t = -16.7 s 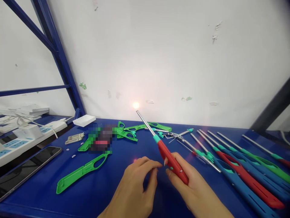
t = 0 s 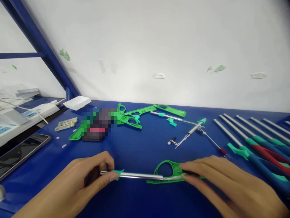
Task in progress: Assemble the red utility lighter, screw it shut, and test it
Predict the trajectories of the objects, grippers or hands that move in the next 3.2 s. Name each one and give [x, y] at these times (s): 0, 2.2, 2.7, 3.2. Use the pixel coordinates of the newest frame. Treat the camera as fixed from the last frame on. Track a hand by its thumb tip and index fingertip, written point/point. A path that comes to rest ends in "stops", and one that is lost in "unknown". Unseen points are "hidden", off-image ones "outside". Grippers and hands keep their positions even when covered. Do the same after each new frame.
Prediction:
metal nozzle tube with teal collar and wires: [138, 176] [120, 148] stops
green lighter shell half: [128, 121] [235, 181] [205, 139] [209, 201]
left hand: [116, 173]/[108, 180] [84, 140]/[88, 143] unknown
right hand: [193, 182]/[178, 171] [247, 137]/[250, 139] [232, 131]/[230, 129] [182, 150]/[181, 152]

